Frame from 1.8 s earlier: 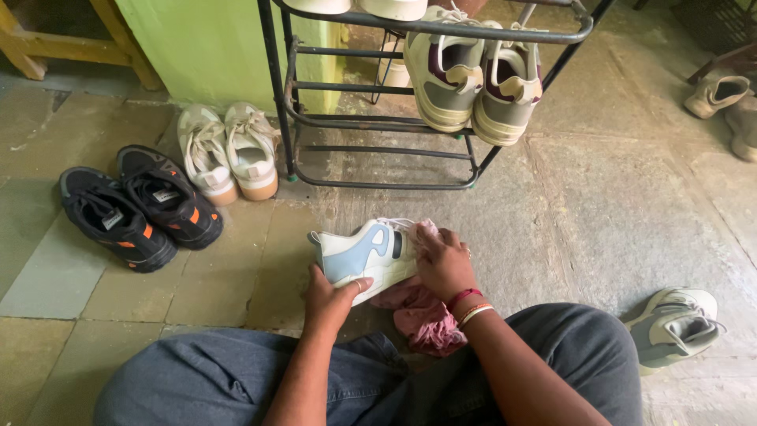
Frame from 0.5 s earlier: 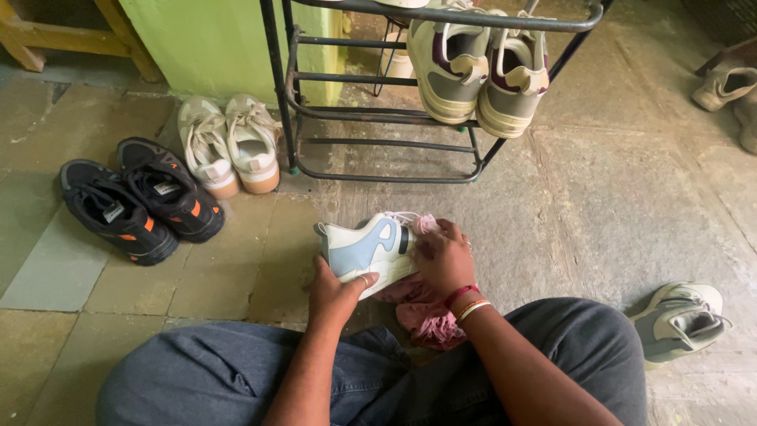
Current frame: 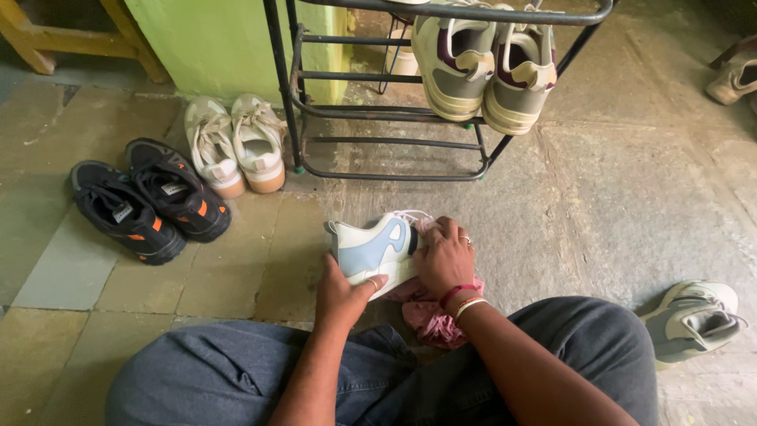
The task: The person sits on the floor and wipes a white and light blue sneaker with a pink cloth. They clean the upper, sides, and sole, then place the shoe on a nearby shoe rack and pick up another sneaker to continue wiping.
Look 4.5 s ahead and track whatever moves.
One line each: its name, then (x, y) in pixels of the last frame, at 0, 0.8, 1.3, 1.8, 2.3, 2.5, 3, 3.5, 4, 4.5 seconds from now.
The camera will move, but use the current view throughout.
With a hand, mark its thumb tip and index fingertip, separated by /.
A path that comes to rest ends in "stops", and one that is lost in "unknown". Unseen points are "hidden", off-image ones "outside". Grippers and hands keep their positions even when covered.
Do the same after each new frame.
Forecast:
pink cloth: (431, 311) (434, 303) (423, 310) (433, 299) (419, 315) (422, 310) (422, 307) (419, 315) (426, 302) (396, 314)
left hand: (382, 276)/(345, 255) (379, 276)/(345, 253) (372, 267)/(335, 256) (373, 273)/(336, 254) (373, 276)/(338, 250) (376, 279)/(341, 251) (373, 266)/(334, 236) (371, 259)/(338, 242) (359, 253)/(349, 251) (360, 248)/(345, 253)
right hand: (422, 248)/(424, 228) (455, 240)/(456, 229) (411, 267)/(401, 252) (451, 235)/(447, 233) (401, 272)/(391, 238) (432, 252)/(425, 232) (429, 244)/(427, 226) (404, 274)/(395, 232) (435, 243)/(435, 223) (385, 284)/(370, 262)

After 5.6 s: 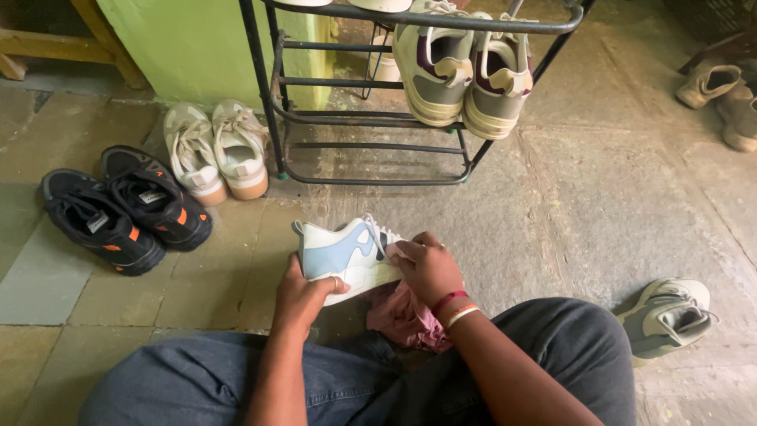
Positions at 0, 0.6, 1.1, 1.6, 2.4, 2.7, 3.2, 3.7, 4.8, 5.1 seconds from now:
pink cloth: (405, 315) (420, 306) (416, 315) (414, 320) (412, 319) (415, 314) (406, 322) (410, 313) (384, 314) (414, 308)
left hand: (342, 284)/(321, 256) (345, 289)/(318, 253) (349, 298)/(324, 250) (347, 287)/(320, 257) (348, 278)/(318, 261) (347, 277)/(314, 260) (351, 276)/(313, 259) (345, 272)/(317, 259) (356, 271)/(328, 255) (352, 285)/(326, 258)
right hand: (396, 258)/(394, 248) (429, 233)/(431, 222) (418, 250)/(417, 239) (401, 276)/(400, 265) (395, 274)/(393, 258) (418, 253)/(418, 242) (383, 276)/(369, 257) (410, 247)/(409, 247) (371, 287)/(361, 251) (420, 250)/(424, 248)

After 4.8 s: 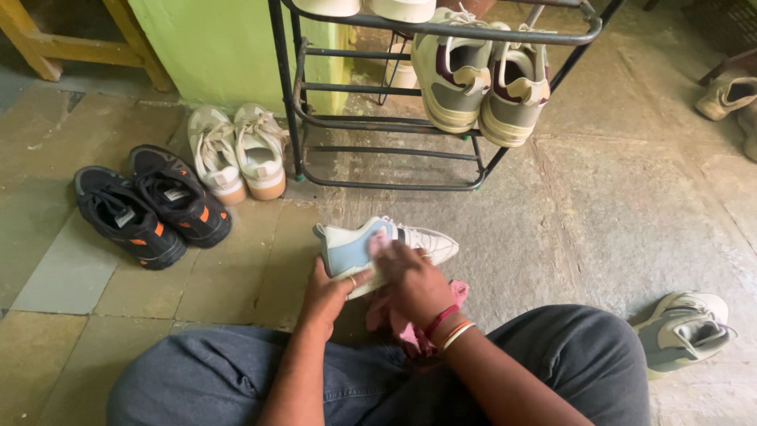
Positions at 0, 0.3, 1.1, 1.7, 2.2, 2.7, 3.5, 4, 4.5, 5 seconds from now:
white and light blue sneaker: (371, 248) (381, 258) (379, 262) (372, 259) (377, 271) (375, 264) (386, 240) (379, 257) (389, 238) (380, 256)
pink cloth: (395, 315) (424, 310) (427, 313) (411, 324) (430, 310) (426, 311) (409, 326) (417, 310) (404, 326) (411, 314)
left hand: (369, 271)/(341, 254) (365, 285)/(339, 258) (360, 286)/(338, 261) (359, 282)/(334, 262) (351, 299)/(331, 275) (357, 284)/(331, 262) (382, 290)/(341, 233) stops
right hand: (383, 287)/(375, 251) (432, 253)/(436, 251) (428, 257)/(431, 258) (392, 286)/(384, 258) (437, 248)/(443, 249) (437, 251)/(434, 250) (387, 283)/(368, 256) (419, 251)/(421, 233) (378, 281)/(366, 255) (402, 259)/(398, 237)

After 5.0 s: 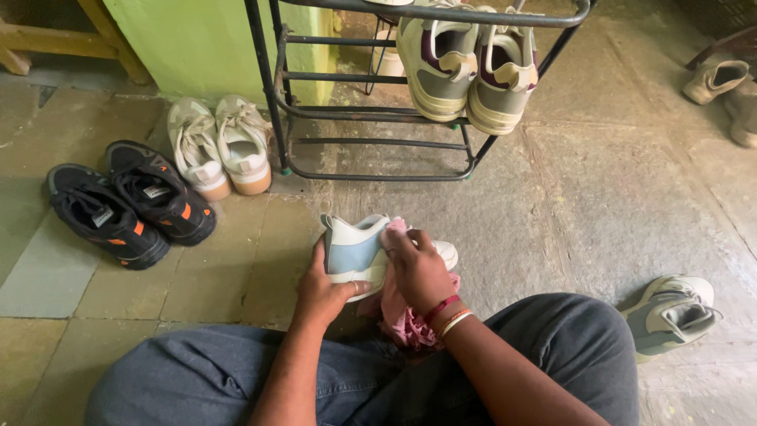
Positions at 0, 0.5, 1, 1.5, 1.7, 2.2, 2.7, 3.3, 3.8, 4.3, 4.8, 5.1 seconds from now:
pink cloth: (403, 308) (399, 313) (405, 312) (403, 315) (414, 309) (399, 319) (417, 306) (394, 324) (403, 314) (415, 301) stops
left hand: (368, 284)/(327, 231) (369, 283)/(329, 230) (369, 284)/(330, 232) (364, 274)/(332, 247) (362, 276)/(332, 249) (361, 275)/(325, 255) (361, 275)/(327, 256) (344, 246)/(329, 248) (357, 259)/(326, 255) (358, 266)/(325, 256) (363, 275)/(317, 247) (359, 275)/(325, 254)
right hand: (393, 252)/(388, 231) (388, 263)/(370, 244) (389, 262)/(385, 236) (397, 268)/(382, 247) (428, 251)/(417, 237) (384, 280)/(369, 253) (426, 245)/(424, 237) (370, 294)/(352, 263) (398, 263)/(382, 250) (430, 244)/(425, 230) (418, 244)/(416, 230) (427, 243)/(425, 228)

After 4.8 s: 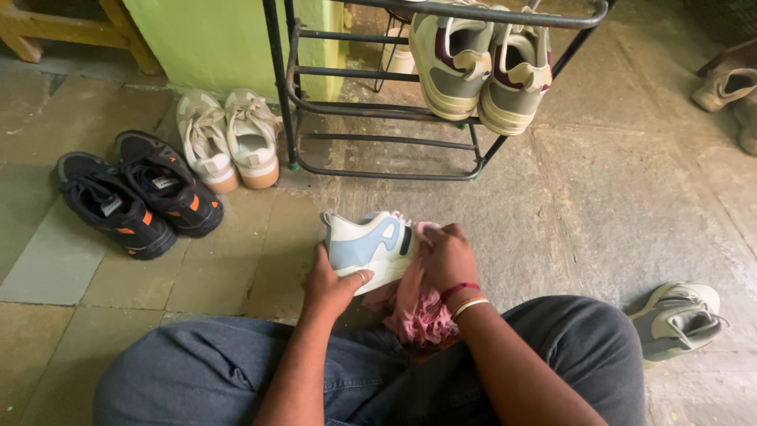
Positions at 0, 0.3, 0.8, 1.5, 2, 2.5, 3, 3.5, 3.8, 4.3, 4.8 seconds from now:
pink cloth: (419, 303) (420, 300) (418, 303) (424, 306) (409, 311) (407, 314) (405, 321) (415, 309) (417, 302) (411, 303) (418, 302)
left hand: (369, 272)/(323, 242) (365, 271)/(331, 249) (366, 272)/(327, 242) (367, 277)/(338, 237) (362, 265)/(342, 225) (341, 245)/(337, 239) (333, 241)/(337, 257) (348, 248)/(339, 255) (368, 264)/(336, 250) (356, 260)/(329, 247) (356, 260)/(328, 250)
right hand: (424, 242)/(423, 228) (434, 242)/(432, 226) (424, 241)/(422, 229) (427, 249)/(430, 240) (402, 266)/(395, 219) (391, 282)/(375, 239) (379, 283)/(352, 266) (425, 257)/(410, 238) (435, 251)/(422, 230) (426, 257)/(411, 240) (442, 241)/(441, 237)

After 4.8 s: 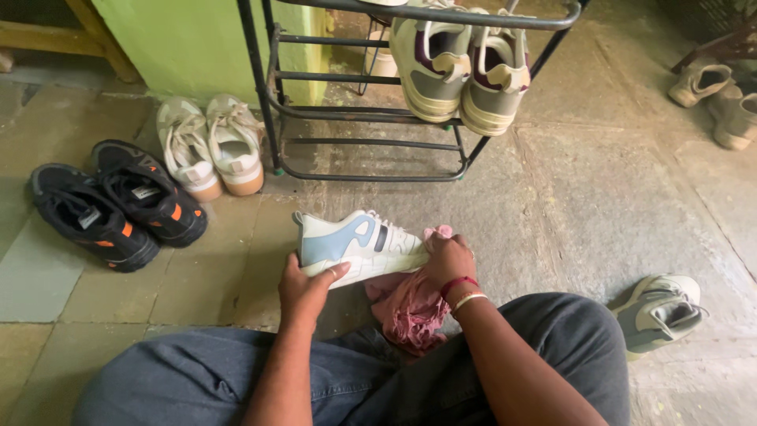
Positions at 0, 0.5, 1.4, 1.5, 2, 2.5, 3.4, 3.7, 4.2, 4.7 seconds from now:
white and light blue sneaker: (360, 246) (369, 231) (363, 246) (360, 245) (356, 241) (369, 235) (369, 247) (370, 245) (374, 243) (361, 258)
pink cloth: (409, 303) (388, 315) (408, 300) (408, 301) (388, 314) (352, 255) (396, 303) (396, 303) (398, 309) (377, 294)
left hand: (345, 264)/(316, 254) (331, 246)/(325, 240) (347, 266)/(320, 253) (345, 265)/(317, 254) (345, 256)/(316, 255) (310, 244)/(299, 235) (351, 283)/(320, 241) (331, 283)/(311, 231) (367, 278)/(333, 233) (345, 295)/(329, 227)
right hand: (430, 241)/(430, 237) (370, 280)/(355, 252) (431, 236)/(432, 229) (424, 243)/(423, 236) (375, 282)/(367, 247) (350, 293)/(342, 259) (410, 271)/(408, 256) (399, 262)/(395, 251) (387, 257)/(387, 244) (373, 280)/(353, 251)

